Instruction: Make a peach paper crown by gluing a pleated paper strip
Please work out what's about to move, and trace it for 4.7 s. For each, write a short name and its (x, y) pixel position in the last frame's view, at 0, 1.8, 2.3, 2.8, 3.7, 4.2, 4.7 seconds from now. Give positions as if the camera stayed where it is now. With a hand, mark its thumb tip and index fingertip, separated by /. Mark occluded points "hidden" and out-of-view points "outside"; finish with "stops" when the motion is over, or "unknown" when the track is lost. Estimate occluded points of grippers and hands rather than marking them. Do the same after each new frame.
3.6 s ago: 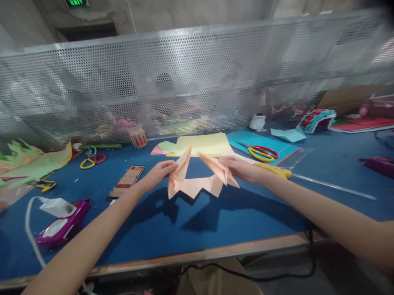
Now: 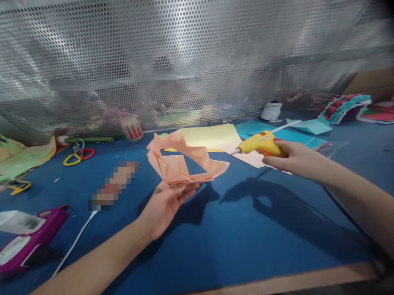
peach pleated paper crown: (185, 162) (191, 174) stops
yellow hot glue gun: (261, 145) (251, 183) (256, 181) (261, 179) (257, 158) (255, 149) (264, 166)
left hand: (188, 183)/(191, 181) (197, 191)/(217, 188) (196, 191)/(217, 185) (194, 191)/(217, 184) (194, 192)/(216, 191) (189, 188)/(213, 187) (192, 189)/(216, 190)
right hand: (260, 158)/(265, 157) (241, 184)/(241, 179) (243, 181)/(245, 175) (248, 177)/(250, 174) unknown

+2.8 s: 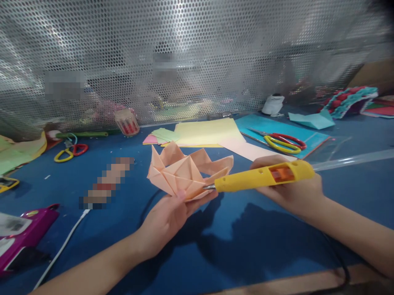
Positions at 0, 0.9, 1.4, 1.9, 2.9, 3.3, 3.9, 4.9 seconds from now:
peach pleated paper crown: (187, 173) (189, 172) (187, 172) (188, 173) (190, 177) (190, 177) (191, 178) (194, 183)
yellow hot glue gun: (266, 177) (261, 154) (259, 144) (266, 162) (270, 162) stops
left hand: (191, 191)/(217, 183) (191, 192)/(215, 191) (186, 188)/(212, 186) (189, 189)/(215, 190) (195, 193)/(225, 194) (195, 192)/(222, 195) (197, 195)/(217, 193) (212, 212)/(225, 204)

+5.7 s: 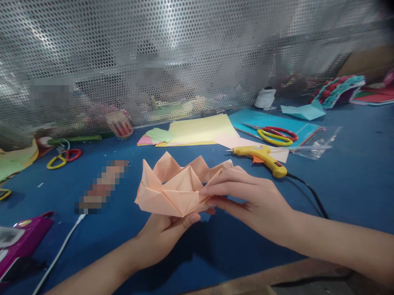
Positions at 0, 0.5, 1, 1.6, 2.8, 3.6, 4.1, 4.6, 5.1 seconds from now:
peach pleated paper crown: (182, 185) (183, 184) (186, 180) (185, 179) (194, 172) (187, 175) (189, 182) (178, 170) (169, 167)
yellow hot glue gun: (260, 156) (260, 156) (260, 156) (260, 156) (260, 156) (260, 156) (258, 156) (251, 155) (241, 153)
left hand: (198, 213)/(212, 202) (194, 210)/(207, 199) (196, 208)/(209, 188) (198, 203)/(203, 196) (196, 194)/(200, 190) (184, 192)/(175, 184) (176, 194)/(168, 187) (167, 181)/(161, 184) (167, 175)/(161, 181)
right hand: (212, 199)/(203, 197) (212, 200)/(204, 201) (212, 205)/(207, 207) (208, 203)/(206, 200) (208, 192)/(208, 193) (235, 197)/(223, 204) (268, 170)/(286, 168) unknown

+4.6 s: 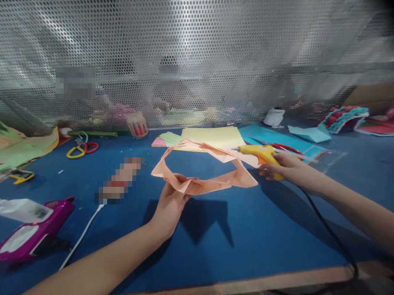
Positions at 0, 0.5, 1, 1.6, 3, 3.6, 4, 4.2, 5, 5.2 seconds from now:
peach pleated paper crown: (203, 170) (192, 167) (194, 168) (197, 170) (200, 167) (201, 169) (203, 170) (204, 170) stops
yellow hot glue gun: (265, 166) (259, 162) (235, 191) (233, 193) (233, 199) (232, 203) (235, 194) (234, 193) (236, 198) (239, 199)
left hand: (194, 179)/(185, 181) (191, 174)/(183, 179) (193, 176)/(187, 181) (196, 176)/(188, 180) (200, 184)/(191, 182) (200, 182)/(192, 181) (205, 186)/(201, 177) (207, 186)/(202, 177) (212, 191)/(206, 180) (211, 188)/(205, 179)

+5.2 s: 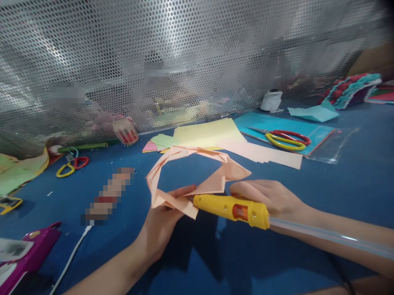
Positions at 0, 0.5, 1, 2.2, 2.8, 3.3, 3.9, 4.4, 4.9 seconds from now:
peach pleated paper crown: (193, 180) (181, 172) (181, 176) (185, 174) (195, 180) (195, 180) (199, 178) (201, 183) (218, 167)
yellow hot glue gun: (233, 210) (242, 178) (247, 166) (246, 159) stops
left hand: (198, 202)/(194, 187) (190, 190)/(191, 187) (189, 191)/(186, 194) (182, 187)/(181, 175) (199, 197)/(208, 192) (200, 194)/(207, 190) (199, 197)/(198, 191) (197, 198)/(188, 188) (208, 217)/(201, 207)
right hand: (237, 203)/(235, 201) (236, 186)/(242, 184) (230, 178)/(238, 183) (241, 151)/(259, 170) (219, 197)/(220, 198) (222, 194)/(228, 201) (224, 194)/(228, 200) (223, 199)/(234, 196) (229, 193)/(229, 203)

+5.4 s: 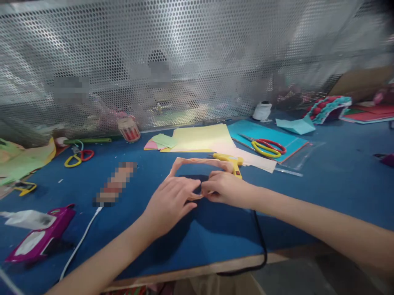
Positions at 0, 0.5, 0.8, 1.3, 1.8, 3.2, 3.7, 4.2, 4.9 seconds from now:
peach pleated paper crown: (199, 174) (192, 168) (192, 167) (195, 166) (195, 165) (195, 158) (191, 157) (172, 143) (180, 150)
yellow hot glue gun: (230, 161) (230, 161) (230, 161) (230, 161) (230, 161) (230, 161) (230, 157) (235, 138) (204, 176)
left hand: (193, 206)/(200, 192) (194, 187)/(194, 191) (193, 187)/(195, 188) (195, 185)/(196, 188) (196, 186)/(197, 189) (187, 169)/(194, 167) (183, 175)/(177, 179) (181, 159)/(180, 168) (180, 167)/(182, 174)
right hand: (207, 194)/(208, 198) (202, 184)/(201, 180) (201, 188)/(199, 177) (201, 187)/(203, 178) (203, 186)/(207, 180) (221, 145)/(236, 148) (229, 160)/(235, 164) (228, 152)/(221, 148) (202, 179)/(209, 179)

